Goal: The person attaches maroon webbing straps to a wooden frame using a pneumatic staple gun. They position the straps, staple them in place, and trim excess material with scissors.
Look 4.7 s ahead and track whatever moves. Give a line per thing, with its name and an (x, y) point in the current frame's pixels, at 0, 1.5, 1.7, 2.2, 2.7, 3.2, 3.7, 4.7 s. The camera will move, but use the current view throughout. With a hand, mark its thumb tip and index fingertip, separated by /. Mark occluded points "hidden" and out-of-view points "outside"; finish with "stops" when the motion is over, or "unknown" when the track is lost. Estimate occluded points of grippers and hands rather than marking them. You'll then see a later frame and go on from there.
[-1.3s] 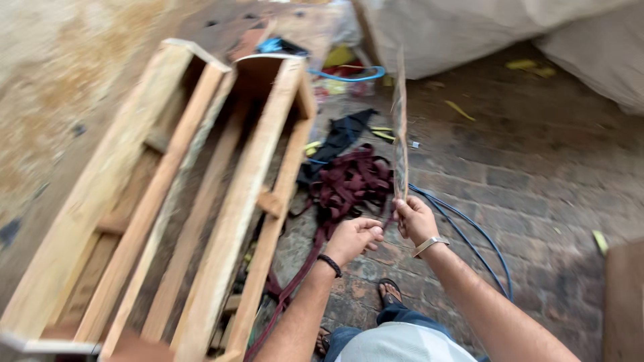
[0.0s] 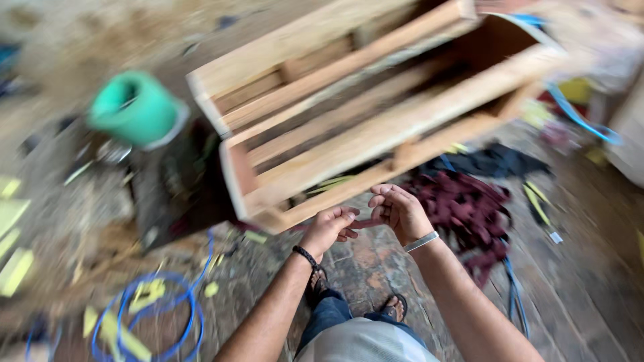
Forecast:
blue pneumatic staple gun: (525, 20) (525, 20) (525, 20) (525, 20) (525, 20) (525, 20) (525, 20) (581, 38)
maroon webbing strap: (364, 223) (189, 182) (186, 156) (305, 128) (333, 138) (401, 108) (443, 80) (488, 47)
left hand: (350, 215)/(357, 214) (181, 160)/(185, 161) (166, 181)/(172, 180) (226, 137)/(228, 134) (432, 90)/(425, 94) (515, 43)/(508, 49) (556, 34)/(548, 35) (549, 30)/(542, 33)
right hand: (388, 190)/(376, 191) (181, 150)/(175, 166) (196, 118)/(199, 113) (367, 85)/(353, 85) (465, 80)/(458, 82) (561, 46)/(556, 44) (548, 53)/(549, 52) (592, 56)/(579, 55)

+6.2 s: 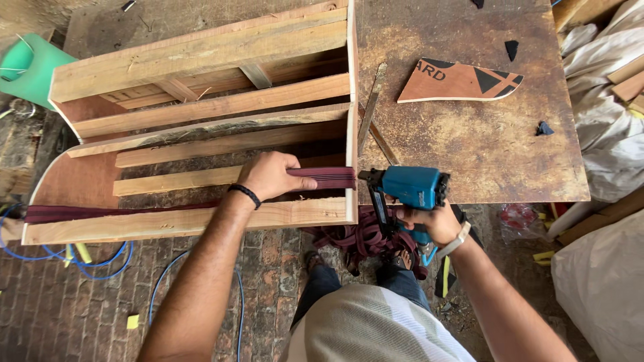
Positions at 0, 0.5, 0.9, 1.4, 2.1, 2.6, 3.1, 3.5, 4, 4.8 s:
blue pneumatic staple gun: (408, 191) (365, 267) (203, 261) (66, 278) (4, 262) (13, 254) (21, 251) (29, 233) (30, 226) (31, 215)
maroon webbing strap: (191, 206) (136, 202) (120, 208) (96, 206) (58, 197) (6, 206) (87, 209) (129, 209) (133, 211) (151, 211)
left hand: (311, 187)/(294, 180) (194, 207)/(192, 213) (137, 213)/(137, 218) (81, 212)/(82, 218) (47, 209)/(43, 215) (25, 223)/(19, 227) (90, 227)/(85, 230) (124, 226)/(118, 223) (121, 225)/(130, 225) (139, 219)/(140, 224)
right hand: (399, 217)/(396, 200) (336, 271)/(352, 249) (181, 275)/(202, 255) (41, 290)/(58, 280) outside/(2, 252) (5, 237)/(9, 243) (11, 234)/(16, 242) (19, 231)/(24, 236) (25, 222)/(26, 230) (26, 217)/(24, 221)

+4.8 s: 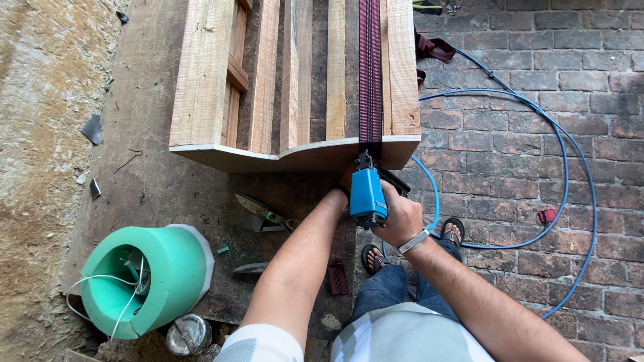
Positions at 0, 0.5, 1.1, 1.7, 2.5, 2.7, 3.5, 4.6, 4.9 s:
blue pneumatic staple gun: (368, 194) (403, 153) (384, 65) (391, 68) stops
maroon webbing strap: (370, 72) (371, 66) (371, 7) (371, 7) (371, 7) (371, 7) (371, 7) outside outside
brass-handled scissors: (253, 268) (253, 268) (253, 268) (253, 268) (253, 268) (253, 268) (388, 189) (420, 157) (382, 194)
green-handled scissors: (267, 213) (267, 213) (267, 213) (288, 218) (227, 228) (224, 235) stops
left hand: (371, 164)/(375, 170) (381, 157)/(377, 177) (325, 201)/(321, 198) (290, 219)/(293, 213) (238, 238)/(219, 236) (278, 256)/(253, 279) (384, 179)/(375, 169) (364, 171)/(366, 171) (340, 220)/(348, 218)
right hand: (369, 214)/(378, 179) (402, 178)/(412, 133) (383, 98)/(369, 70) (390, 209)/(382, 203) (392, 241)/(385, 239) (381, 251)/(375, 248) (413, 225)/(426, 229) (449, 174)/(471, 172) (412, 212)/(431, 206)

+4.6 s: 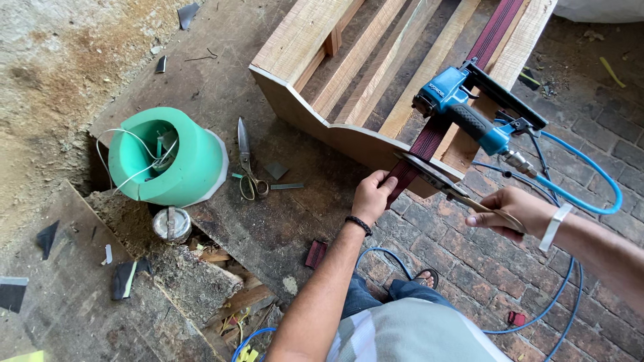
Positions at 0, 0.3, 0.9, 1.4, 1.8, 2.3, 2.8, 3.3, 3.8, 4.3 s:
blue pneumatic staple gun: (468, 109) (468, 109) (468, 109) (464, 100) (452, 114) (578, 35) outside outside outside outside
maroon webbing strap: (493, 35) (479, 39) stops
maroon webbing strap: hidden (354, 210) (302, 246) (352, 144) (382, 85) outside outside outside outside outside
brass-handled scissors: (453, 191) (401, 203) (272, 209) (262, 221) stops
left hand: (394, 178)/(396, 180) (351, 205)/(358, 207) (298, 239)/(305, 240) (350, 131)/(355, 133) outside/(405, 0) outside outside outside outside outside
right hand: (465, 222)/(484, 231) (414, 234)/(432, 239) (302, 226)/(295, 214) (460, 126)/(477, 95) (499, 127)/(498, 84) (640, 20)/(638, 8) outside outside outside outside

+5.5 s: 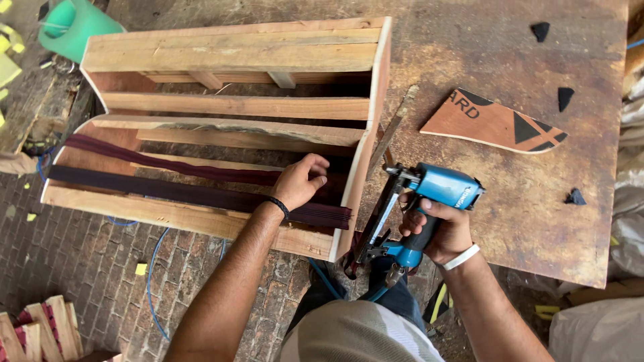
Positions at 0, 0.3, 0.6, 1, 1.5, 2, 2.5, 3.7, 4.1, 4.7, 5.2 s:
blue pneumatic staple gun: (423, 206) (341, 222) (215, 262) (75, 284) (32, 216) (47, 158) (75, 164) (55, 165) (58, 163) (62, 163) (48, 164)
maroon webbing strap: (196, 169) (97, 141) stops
strip of staples: hidden hidden hidden hidden (107, 114) (107, 114) (109, 108) (3, 169) hidden hidden hidden
left hand: (326, 177)/(326, 163) (287, 218)/(294, 200) (191, 281)/(163, 234) (75, 309)/(17, 283) (29, 243)/(20, 228) (57, 152)/(62, 149) (122, 121)/(120, 118) (9, 161)/(9, 156) (9, 170)/(19, 158) (12, 160)/(38, 157) (31, 150)/(52, 167)
right hand: (425, 204)/(406, 198) (339, 215)/(328, 209) (200, 262)/(204, 249) (59, 287)/(73, 276) (17, 215)/(29, 210) (36, 149)/(51, 147) (71, 155)/(83, 156) (44, 160)/(55, 152) (49, 156)/(59, 147) (55, 156)/(64, 148) (40, 159)/(50, 151)

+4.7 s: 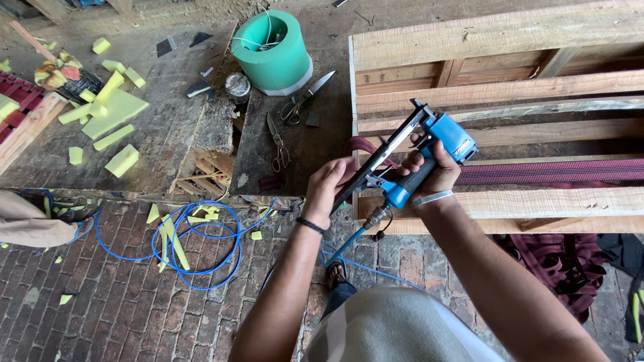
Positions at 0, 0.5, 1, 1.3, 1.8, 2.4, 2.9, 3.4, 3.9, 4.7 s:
blue pneumatic staple gun: (423, 156) (415, 157) (582, 208) outside outside outside outside outside outside outside
maroon webbing strap: (357, 145) (357, 145) (357, 145) (357, 145) (357, 145) (357, 145) (357, 145) (357, 145) (412, 186) (497, 159)
left hand: (340, 163)/(352, 161) (373, 145)/(386, 168) (474, 156)/(475, 162) (564, 154)/(564, 152) (585, 175)/(583, 176) (639, 174)/(641, 162) outside (626, 191)/(616, 180) (619, 203)/(617, 200) outside
right hand: (439, 142)/(414, 140) (425, 146)/(402, 144) (547, 217)/(549, 219) outside outside outside outside outside outside outside

